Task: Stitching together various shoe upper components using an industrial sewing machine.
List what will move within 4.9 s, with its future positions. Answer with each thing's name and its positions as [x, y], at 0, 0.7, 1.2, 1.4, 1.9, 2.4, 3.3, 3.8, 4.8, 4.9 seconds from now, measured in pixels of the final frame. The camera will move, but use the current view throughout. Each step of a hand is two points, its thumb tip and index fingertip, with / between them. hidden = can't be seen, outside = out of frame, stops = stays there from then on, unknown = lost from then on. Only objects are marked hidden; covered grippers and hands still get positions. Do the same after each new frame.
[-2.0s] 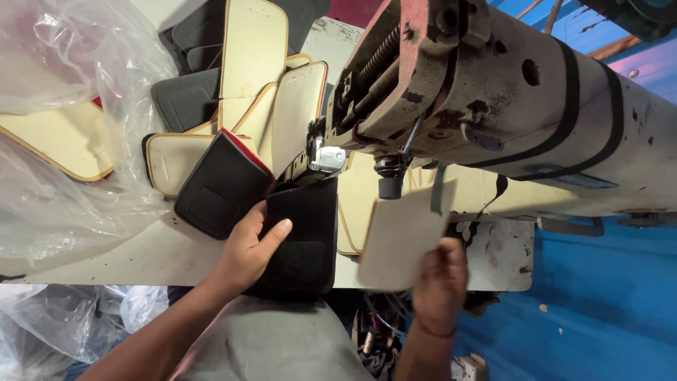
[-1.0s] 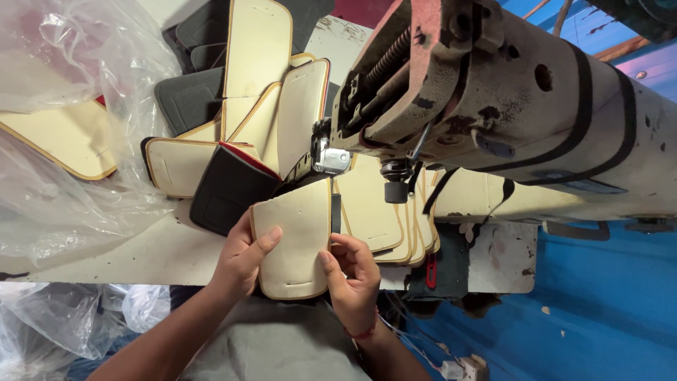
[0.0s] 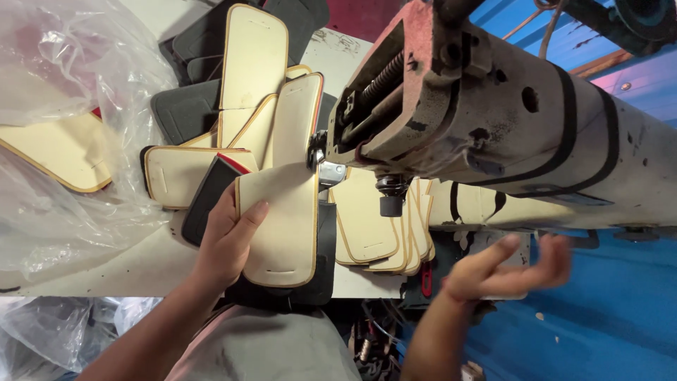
cream panel with tan edging: [278, 225] [281, 222] [275, 220] [274, 215] [276, 191] [277, 156] [268, 109] [245, 117] [252, 181] [253, 180]
left hand: [261, 206]/[266, 183] [264, 199]/[272, 174] [267, 245]/[272, 230] [266, 244]/[271, 227] [266, 230]/[269, 196] [267, 186]/[270, 158] [271, 145]/[266, 122] [271, 175]/[273, 150] [295, 194]/[286, 178] [294, 194]/[290, 184]
right hand: [517, 239]/[544, 235] [329, 266]/[317, 250] [305, 279]/[295, 280] [306, 272]/[293, 279] [309, 251]/[291, 257] [309, 218]/[295, 225] [272, 271]/[271, 262] [278, 265]/[275, 257] [279, 266]/[280, 259] [279, 268]/[280, 258]

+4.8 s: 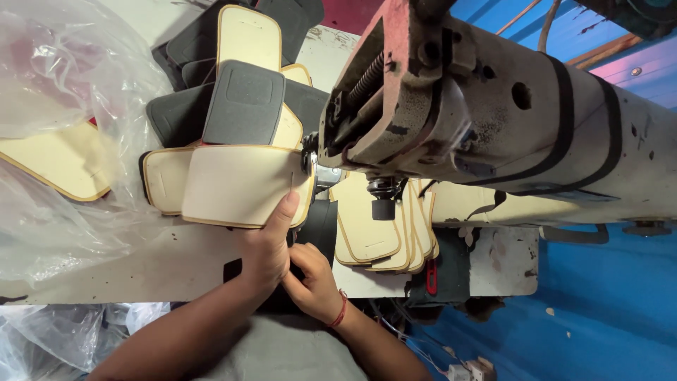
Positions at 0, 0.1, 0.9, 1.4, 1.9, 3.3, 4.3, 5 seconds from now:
cream panel with tan edging: [248, 186] [249, 185] [254, 180] [254, 166] [251, 177] [268, 222] [267, 192] [263, 148]
left hand: [291, 198]/[282, 182] [291, 198]/[286, 187] [279, 196]/[283, 192] [275, 177]/[282, 176] [271, 193]/[305, 222] [239, 231]/[245, 223] [265, 225]/[243, 200] [263, 175]/[243, 150]
right hand: [279, 271]/[280, 263] [279, 272]/[280, 262] [277, 269]/[277, 263] [277, 270]/[276, 265] [281, 277]/[280, 264] [295, 271]/[279, 262] [311, 244]/[293, 250] [526, 239]/[541, 238]

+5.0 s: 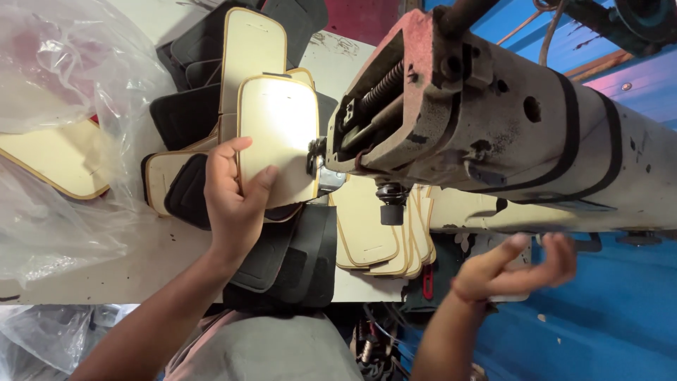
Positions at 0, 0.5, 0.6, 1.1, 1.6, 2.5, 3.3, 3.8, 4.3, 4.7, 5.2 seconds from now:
cream panel with tan edging: [278, 141] [283, 131] [277, 129] [271, 165] stops
cream panel with tan edging: [365, 225] [365, 225] [365, 225] [365, 225] [365, 225] [380, 262] [283, 259] [277, 238] [275, 229] [274, 227] [274, 222]
black fabric panel: [305, 254] [305, 254] [305, 254] [305, 254] [305, 254] [285, 257] hidden hidden hidden hidden hidden
stitched cream and grey upper: [188, 190] [188, 190] [188, 190] [198, 185] [207, 137] [204, 131] stops
left hand: [271, 169]/[251, 144] [276, 157]/[257, 132] [276, 157]/[253, 130] [280, 186]/[245, 123] [268, 145]/[259, 110] [263, 253]/[263, 235] [256, 258]/[273, 239] [249, 222]/[263, 208] [249, 212]/[265, 194] [249, 212]/[263, 195] [250, 232]/[259, 207]
right hand: [527, 238]/[541, 238] [504, 238]/[537, 236] [530, 236]/[543, 233] [516, 237]/[547, 238] [512, 243]/[555, 241] [399, 282]/[404, 276] [309, 282]/[316, 273] [312, 240]/[310, 249] [516, 231]/[554, 227] [508, 233]/[535, 228] [308, 277]/[300, 277]

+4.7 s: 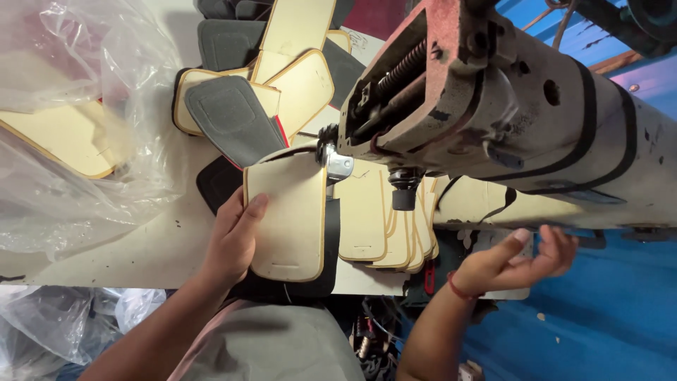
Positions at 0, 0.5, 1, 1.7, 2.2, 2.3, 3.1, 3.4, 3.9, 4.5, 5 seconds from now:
cream panel with tan edging: [285, 217] [284, 212] [287, 209] [289, 172] [291, 141] [289, 135] [265, 177] [267, 174] [269, 155] [263, 181] [285, 196]
left hand: [262, 200]/[275, 184] [261, 220]/[271, 196] [274, 240]/[281, 224] [282, 205]/[291, 185] [286, 167]/[291, 144] [286, 160]/[291, 137] [283, 202]/[285, 197] [298, 196]/[295, 189] [302, 169]/[300, 161] [294, 182]/[318, 193] [354, 219]/[368, 231]
right hand: [518, 231]/[545, 228] [316, 267]/[309, 267] [317, 266]/[308, 271] [322, 229]/[309, 234] [305, 259]/[301, 256] [305, 261]/[301, 258] [297, 266]/[296, 255] [297, 264]/[297, 254] [279, 278]/[290, 258] [288, 283]/[287, 252] [303, 269]/[306, 249]

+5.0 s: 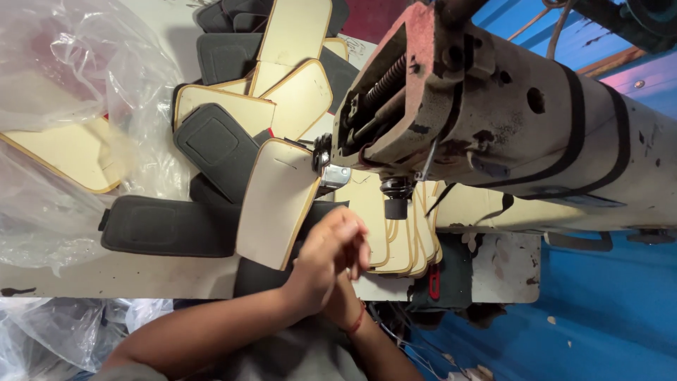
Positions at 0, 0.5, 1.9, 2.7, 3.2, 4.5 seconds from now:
cream panel with tan edging: [278, 203] [278, 203] [280, 179] [275, 127] [281, 168] [281, 168]
cream panel with tan edging: [367, 210] [367, 210] [367, 210] [367, 210] [367, 210] [292, 252]
black fabric panel: [328, 217] [337, 274] [291, 253] [291, 253] [291, 253] hidden
left hand: [348, 223]/[362, 235] [227, 257]/[224, 225] [283, 204]/[263, 168] [283, 142]/[266, 113] [285, 123]/[254, 81] [254, 235]/[291, 233]
right hand: [302, 274]/[305, 254] [353, 263]/[343, 258] [321, 228]/[307, 237] [519, 234]/[539, 231] [417, 218]/[429, 212] [322, 265]/[331, 252]

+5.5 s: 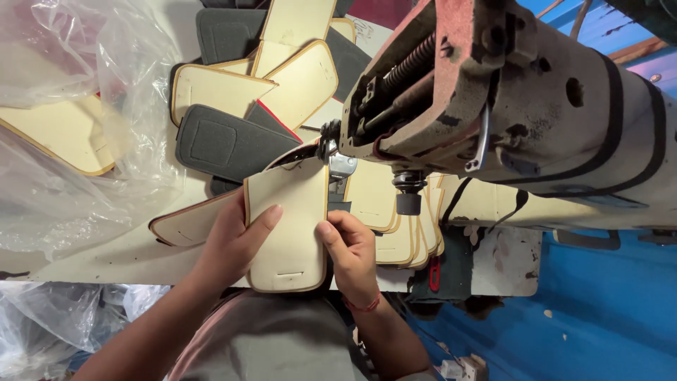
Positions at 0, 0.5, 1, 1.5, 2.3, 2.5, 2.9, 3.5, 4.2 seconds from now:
cream panel with tan edging: [287, 224] [283, 213] [284, 205] [282, 207] [279, 192] [280, 179] [284, 146] [285, 117] [273, 156]
left hand: [277, 210]/[281, 186] [275, 196]/[281, 172] [273, 184]/[282, 163] [274, 245]/[273, 217] [271, 243]/[280, 203] [273, 226]/[280, 190] [280, 187]/[281, 154] [284, 150]/[274, 122] [278, 193]/[284, 179]
right hand: [323, 226]/[315, 225] [536, 216]/[553, 216] [482, 231]/[488, 222] [313, 263]/[305, 265] [313, 249]/[298, 256] [318, 238]/[302, 245] [321, 206]/[306, 213] [297, 252]/[293, 244] [296, 252]/[294, 244]

